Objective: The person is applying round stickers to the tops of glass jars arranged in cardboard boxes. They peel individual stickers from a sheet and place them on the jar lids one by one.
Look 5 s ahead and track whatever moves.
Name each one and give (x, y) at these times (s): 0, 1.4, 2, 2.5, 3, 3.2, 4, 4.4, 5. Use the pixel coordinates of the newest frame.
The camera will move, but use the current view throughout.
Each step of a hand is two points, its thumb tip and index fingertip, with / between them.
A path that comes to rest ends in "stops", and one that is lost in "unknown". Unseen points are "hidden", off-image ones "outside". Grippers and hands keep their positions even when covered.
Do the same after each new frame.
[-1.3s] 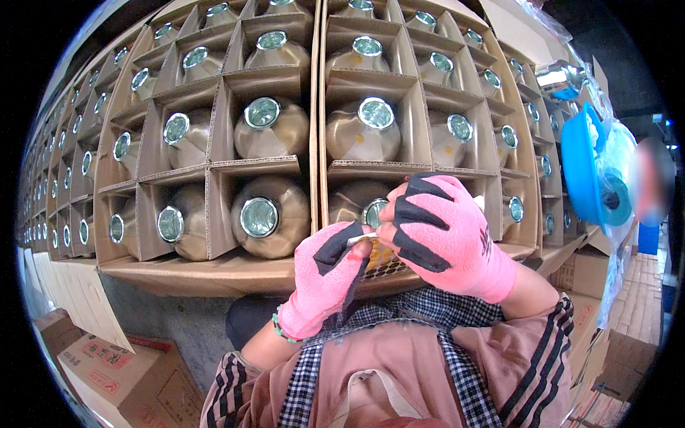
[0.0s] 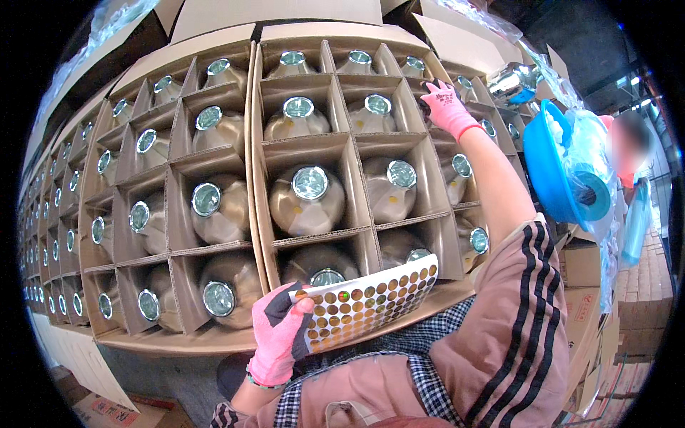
sheet of round gold stickers: (369, 305) (329, 324) (365, 301) (363, 292) (365, 287) (369, 288) (312, 340) (309, 352) (328, 348)
left hand: (310, 301)/(307, 291) (317, 309)/(320, 293) (315, 307)/(318, 299) (305, 301)/(304, 291) (316, 297)/(313, 294) (317, 295)/(318, 285) (239, 340)/(249, 325) (258, 348)/(256, 329) (282, 346)/(277, 327)
right hand: (430, 114)/(423, 100) (328, 312)/(328, 300) (376, 257)/(372, 250) (412, 66)/(416, 63) (410, 66)/(405, 59) (419, 52)/(420, 45) (375, 327)/(377, 298) (358, 341)/(350, 311) (380, 337)/(375, 320)

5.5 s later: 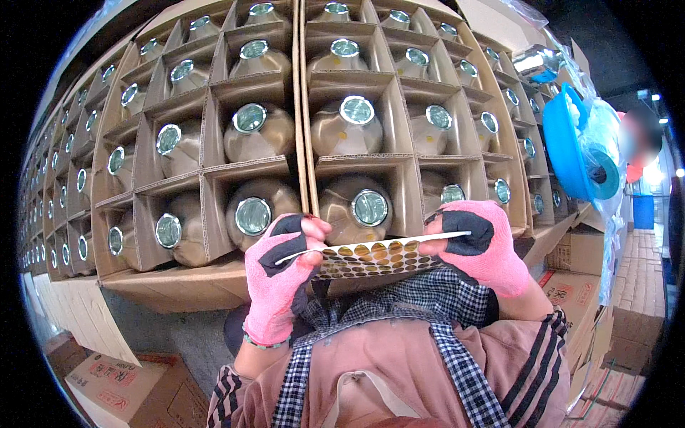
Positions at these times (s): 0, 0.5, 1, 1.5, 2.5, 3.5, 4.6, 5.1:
sheet of round gold stickers: (375, 257) (380, 263) (378, 261) (374, 250) (378, 245) (372, 230) (368, 228) (375, 228)
left hand: (322, 259)/(321, 244) (320, 253)/(312, 241) (309, 242)/(308, 235) (308, 236)/(304, 230) (326, 231)/(324, 225) (321, 210)/(322, 211) (310, 220)/(309, 216) (328, 218)/(324, 213)
right hand: (421, 254)/(427, 238) (424, 244)/(428, 232) (433, 228)/(438, 214) (430, 213)/(435, 197) (437, 37)/(443, 31) (395, 15)/(391, 8) (415, 197)/(416, 181) (419, 46)/(422, 39)

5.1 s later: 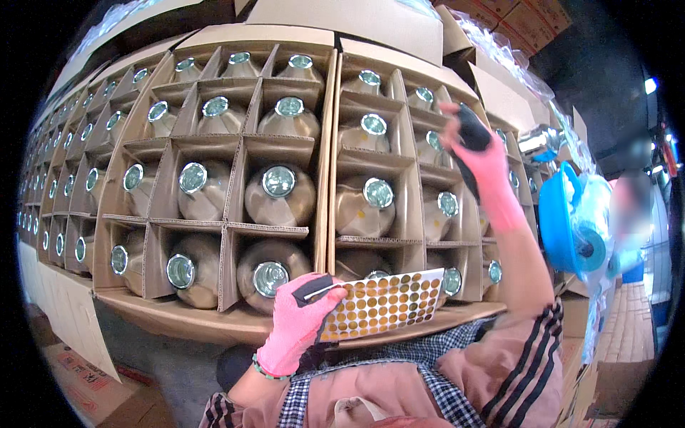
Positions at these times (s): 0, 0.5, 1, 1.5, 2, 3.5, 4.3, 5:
sheet of round gold stickers: (382, 305) (381, 303) (380, 306) (386, 320) (378, 301) (297, 306) (168, 362) (161, 355)
left hand: (342, 292)/(337, 286) (342, 290)/(340, 287) (344, 287)/(342, 285) (343, 301)/(340, 295) (322, 287)/(318, 280) (231, 344)/(220, 329) (140, 331)/(145, 319) (136, 320)/(142, 310)
right hand: (445, 141)/(448, 135) (356, 92)/(358, 79) (363, 73)/(368, 56) (431, 332)/(446, 300) (404, 328)/(431, 296) (372, 340)/(383, 328) (336, 311)/(341, 300) (321, 318)/(330, 303)

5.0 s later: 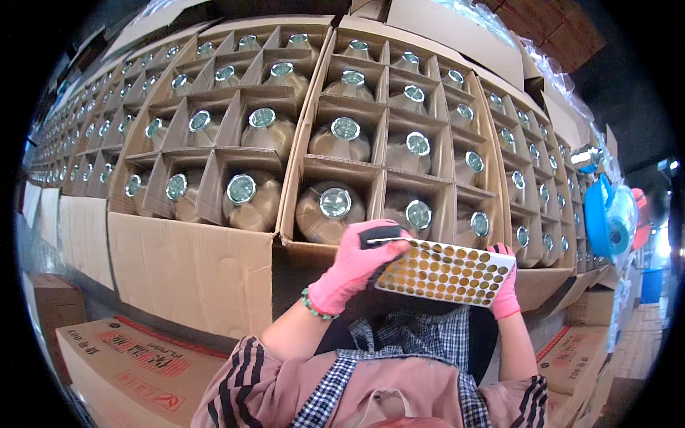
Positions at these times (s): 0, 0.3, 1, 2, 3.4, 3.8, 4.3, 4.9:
sheet of round gold stickers: (443, 273) (290, 283) (265, 283) (445, 220) (456, 251) (456, 253) (453, 255) (414, 170)
left hand: (405, 248)/(405, 240) (218, 283)/(230, 254) (221, 274)/(226, 260) (414, 204)/(416, 197) (426, 226)/(429, 219) (428, 226)/(429, 220) (428, 224)/(428, 218) (352, 152)/(351, 146)
right hand: (476, 265)/(484, 253) (473, 271)/(485, 256) (466, 272)/(473, 262) (358, 374)/(340, 359) (494, 252)/(503, 244) (495, 251)/(503, 244) (492, 264)/(501, 248) (491, 250)/(498, 243)

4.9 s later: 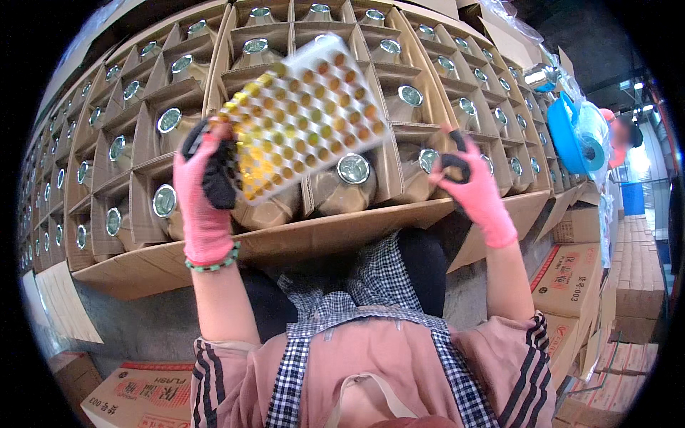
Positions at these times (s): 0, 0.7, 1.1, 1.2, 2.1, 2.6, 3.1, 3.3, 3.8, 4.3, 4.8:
sheet of round gold stickers: (303, 120) (309, 123) (348, 183) (350, 187) (325, 149) (279, 112) (300, 126) (330, 149) (330, 184) (318, 178) (315, 181)
left hand: (220, 132)/(224, 123) (229, 130)/(232, 119) (316, 167)/(317, 151) (319, 169)/(320, 154) (259, 140)/(256, 124) (199, 122)/(202, 112) (231, 127)/(229, 116) (277, 136)/(273, 122) (294, 164)/(298, 145) (285, 171)/(291, 149) (285, 181)/(288, 153)
right hand: (436, 182)/(442, 172) (437, 158)/(441, 136) (404, 175)/(415, 155) (407, 175)/(420, 163) (419, 174)/(423, 165) (347, 195)/(346, 187) (367, 201)/(370, 178) (413, 200)/(426, 187) (382, 156)/(395, 143) (386, 156)/(386, 142) (381, 165)/(383, 149)

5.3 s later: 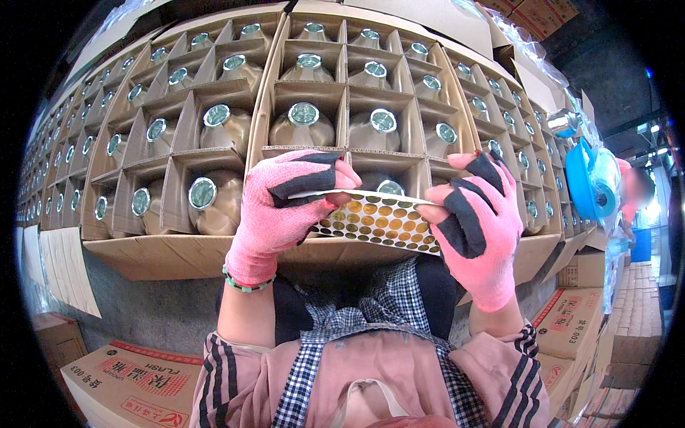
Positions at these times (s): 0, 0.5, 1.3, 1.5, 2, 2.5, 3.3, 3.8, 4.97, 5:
sheet of round gold stickers: (379, 219) (364, 209) (233, 96) (249, 98) (357, 199) (365, 208) (354, 172) (333, 144) (342, 186) (341, 185)
left hand: (343, 207)/(350, 183) (331, 193)/(336, 168) (172, 133)/(176, 125) (181, 135)/(182, 122) (331, 181)/(336, 159) (340, 186)/(344, 168) (309, 153)/(305, 140) (273, 130)/(277, 125) (324, 161)/(325, 145) (323, 161)/(325, 144)
right hand: (436, 209)/(446, 197) (431, 214)/(429, 201) (299, 216)/(290, 202) (296, 214)/(288, 193) (409, 175)/(420, 152) (418, 189)/(421, 178) (458, 144)/(464, 136) (441, 144)/(434, 133) (370, 160)/(377, 144) (369, 160)/(376, 144)

